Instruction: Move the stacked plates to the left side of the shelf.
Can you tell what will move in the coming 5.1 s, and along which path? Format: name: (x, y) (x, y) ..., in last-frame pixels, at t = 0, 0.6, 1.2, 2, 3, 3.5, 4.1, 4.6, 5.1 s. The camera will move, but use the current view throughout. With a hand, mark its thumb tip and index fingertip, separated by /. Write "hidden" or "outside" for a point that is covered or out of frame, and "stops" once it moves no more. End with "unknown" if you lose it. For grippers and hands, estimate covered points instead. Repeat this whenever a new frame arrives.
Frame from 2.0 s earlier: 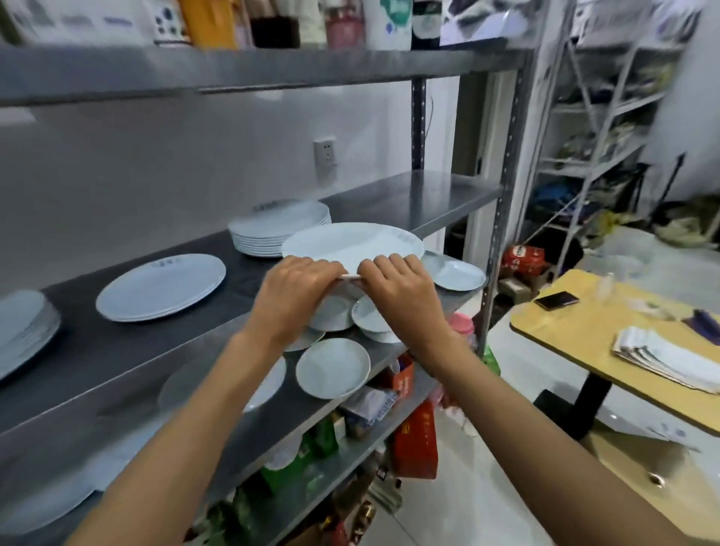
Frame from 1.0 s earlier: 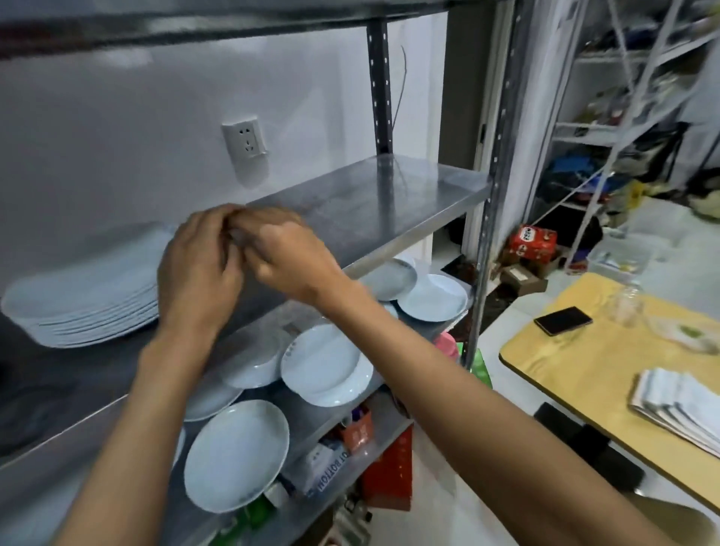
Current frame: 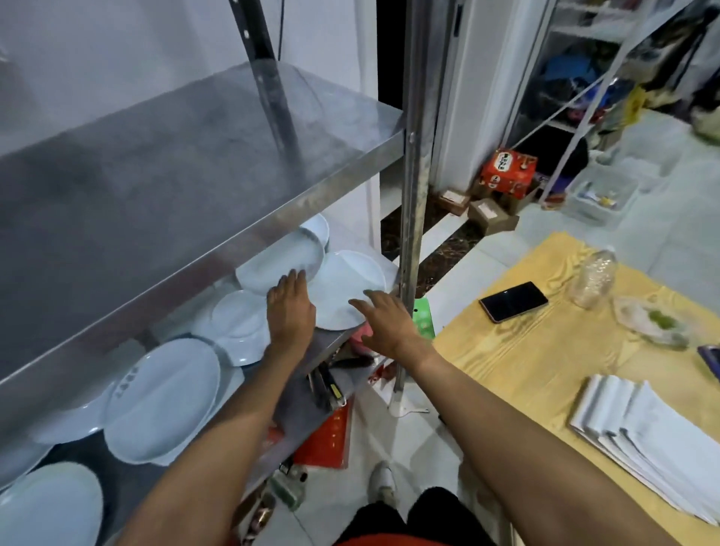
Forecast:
white plate with rim lettering: (279, 260) (329, 284) (340, 287) (297, 243) (302, 244) (318, 262) (304, 271) (151, 438) outside
white plate with rim lettering: (343, 288) (363, 306) (347, 294) (301, 246) (306, 248) (322, 265) (309, 276) (153, 454) hidden
white plate with rim lettering: (317, 229) (317, 229) (317, 229) (317, 229) (323, 243) (340, 261) (327, 287) outside hidden
left hand: (300, 312)/(298, 283) (342, 342)/(351, 318) (332, 336)/(347, 318) (296, 293)/(290, 261) (309, 284)/(304, 265) (324, 313)/(322, 296) (303, 355)/(308, 309) outside/(166, 495) unknown
right hand: (362, 333)/(352, 297) (368, 322)/(379, 279) (395, 311)/(369, 295) (334, 258)/(312, 246) (321, 262)/(324, 260) (339, 279)/(335, 278) (336, 286)/(331, 282) (197, 460)/(190, 447) outside

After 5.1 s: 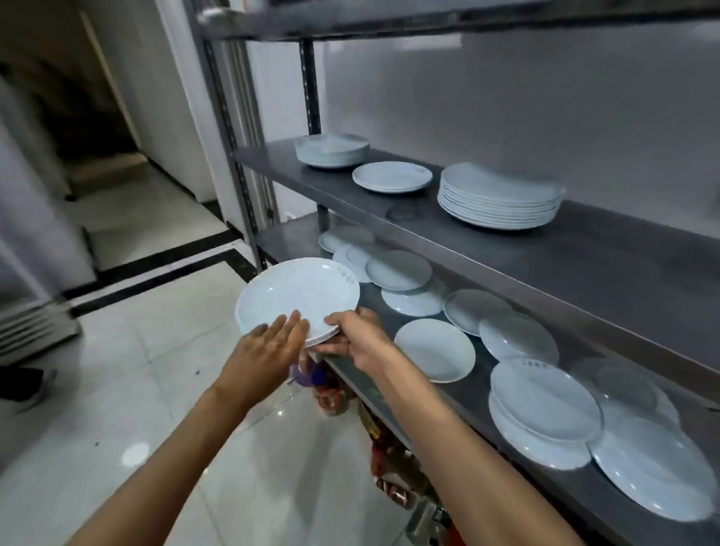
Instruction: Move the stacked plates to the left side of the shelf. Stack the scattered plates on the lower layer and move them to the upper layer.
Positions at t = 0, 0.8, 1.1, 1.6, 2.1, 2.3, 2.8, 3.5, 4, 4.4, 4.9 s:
white plate with rim lettering: (297, 297) (314, 163) (389, 166) (411, 175) stops
white plate with rim lettering: (297, 303) (291, 154) (359, 154) (377, 160) hidden hidden hidden hidden hidden hidden hidden
white plate with rim lettering: (297, 308) (240, 129) (267, 107) (268, 101) hidden hidden hidden hidden hidden hidden hidden
white plate with rim lettering: (546, 399) (546, 399) (546, 399) (546, 399) (546, 399) (546, 399) (546, 399) (534, 389) (561, 394) (595, 415) (542, 408)
left hand: (273, 355)/(291, 329) (269, 192)/(285, 180) (333, 185)/(348, 178) (370, 181)/(371, 178) (361, 171)/(375, 157) (356, 217)/(370, 195) (418, 350)/(441, 339) (500, 412)/(526, 404) (498, 422)/(555, 410) (532, 396)/(495, 377) (514, 387)/(500, 381)
right hand: (324, 323)/(329, 312) (306, 166)/(307, 167) (372, 162)/(377, 165) (392, 165)/(395, 174) (366, 174)/(380, 163) (365, 220)/(377, 205) (433, 380)/(451, 382) (540, 421)/(558, 421) (585, 415)/(585, 418) (607, 443)/(620, 444) (560, 428)/(578, 442)

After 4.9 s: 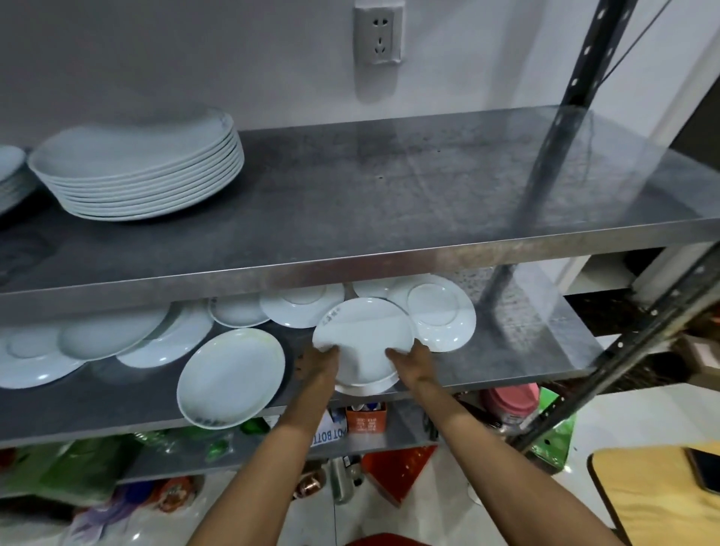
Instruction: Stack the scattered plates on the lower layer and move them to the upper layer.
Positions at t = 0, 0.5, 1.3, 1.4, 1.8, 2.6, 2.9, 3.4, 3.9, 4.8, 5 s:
white plate with rim lettering: (363, 340) (370, 339) (428, 309) (429, 308) (459, 292) (455, 315) hidden hidden hidden hidden hidden
white ceramic plate: (366, 384) (366, 384) (366, 384) (366, 384) (364, 355) (400, 321) (425, 323) (412, 323) (462, 337) stops
white ceramic plate: (433, 312) (433, 312) (433, 312) (433, 312) (433, 312) (433, 312) (425, 319) (411, 330) (460, 345) stops
white ceramic plate: (377, 287) (377, 287) (377, 287) (377, 287) (377, 287) (377, 287) (377, 287) (377, 287) (377, 287) (365, 329) (364, 354)
left hand: (334, 345)/(320, 346) (327, 346)/(322, 343) (389, 320)/(389, 313) (390, 318)/(386, 310) (395, 408)/(367, 349) (362, 384)/(385, 324) (406, 375)/(425, 329) (402, 332)/(371, 315) (450, 339)/(416, 326) (409, 365)/(377, 333) (379, 432)/(371, 369)
right hand: (385, 349)/(401, 345) (439, 318)/(479, 340) (445, 326)/(449, 316) (447, 323)/(451, 313) (473, 324)/(451, 276) (411, 359)/(418, 317) (472, 328)/(463, 320) (438, 318)/(441, 321) (500, 331)/(515, 339) (465, 336)/(473, 316) (464, 334)/(473, 315)

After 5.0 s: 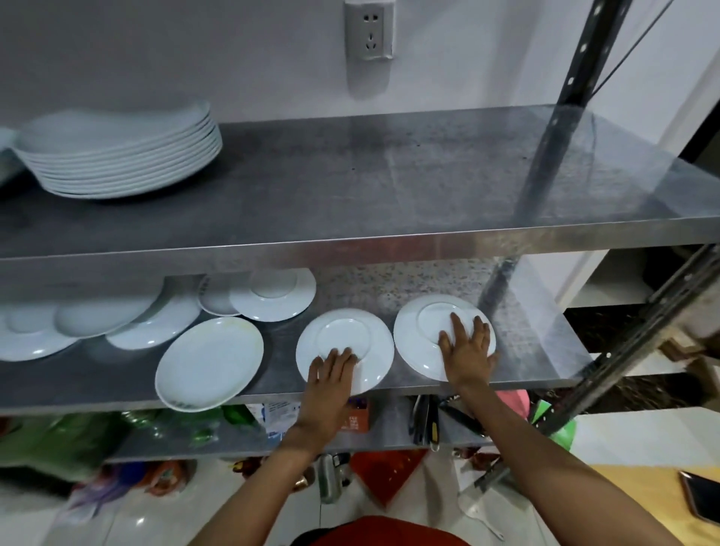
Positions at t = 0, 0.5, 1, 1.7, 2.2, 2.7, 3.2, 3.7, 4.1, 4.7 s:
white ceramic plate: (344, 350) (402, 336) (438, 334) (418, 334) (418, 334) (418, 334) (418, 334) hidden hidden hidden
white ceramic plate: (272, 292) (272, 292) (272, 292) (306, 307) (308, 328) (300, 310) (329, 289) (366, 320) (340, 315) (282, 315)
white plate with yellowish rim: (209, 364) (209, 364) (209, 364) (209, 364) (209, 364) (209, 364) (209, 364) (209, 364) (209, 364) (231, 362)
left hand: (350, 428)/(347, 365) (385, 371)/(409, 342) (451, 382)/(449, 337) (351, 345)/(340, 312) (348, 372)/(339, 339) (312, 361)/(332, 311) (356, 323)/(377, 303) (401, 379)/(406, 346) (298, 370)/(261, 332) (238, 419)/(269, 361)
right hand: (444, 335)/(456, 316) (456, 343)/(457, 324) (460, 337)/(474, 327) (440, 335)/(456, 324) (439, 334)/(454, 322) (438, 335)/(454, 321) (434, 336)/(448, 321) (411, 322)/(438, 318) (397, 323)/(415, 316) (360, 322)/(377, 315)

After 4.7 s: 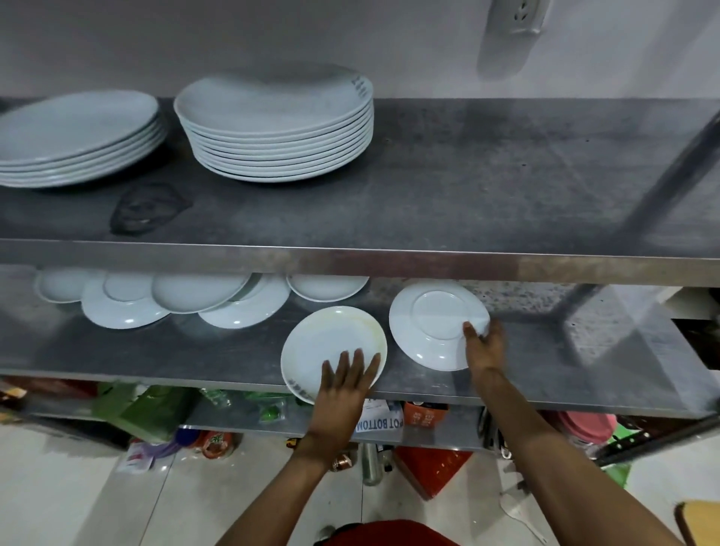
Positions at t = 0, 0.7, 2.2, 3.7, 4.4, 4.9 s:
white ceramic plate: hidden hidden (448, 344) outside outside (2, 80)
white plate with yellowish rim: (333, 353) (456, 326) (448, 332) outside (9, 154) hidden
left hand: (339, 413)/(373, 358) (444, 367)/(487, 345) (440, 321)/(431, 327) outside outside outside
right hand: (465, 325)/(480, 319) (489, 334)/(482, 326) (464, 315)/(463, 321) outside (67, 107)/(70, 99) (20, 75)/(79, 96)

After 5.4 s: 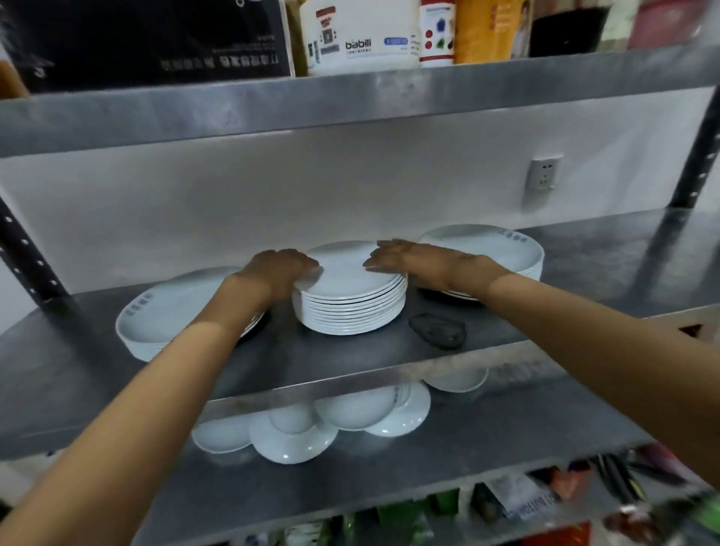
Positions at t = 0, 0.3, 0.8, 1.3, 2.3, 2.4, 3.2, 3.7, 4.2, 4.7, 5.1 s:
white plate with rim lettering: (456, 379) (456, 379) (456, 379) (456, 379) (477, 389) (478, 388) (277, 532) outside outside (189, 325) (374, 292)
left hand: (301, 278)/(317, 262) (361, 284)/(384, 248) (544, 466)/(543, 440) (489, 413)/(489, 388) (492, 426)/(492, 417) (488, 432)/(493, 420) outside outside outside (120, 371)/(87, 404) (341, 321)/(322, 337)
right hand: (416, 266)/(371, 262) (416, 267)/(394, 255) (591, 488)/(572, 458) (510, 426)/(501, 405) (520, 423)/(502, 410) (533, 430)/(506, 411) outside outside outside (201, 363)/(202, 371) (403, 323)/(409, 334)

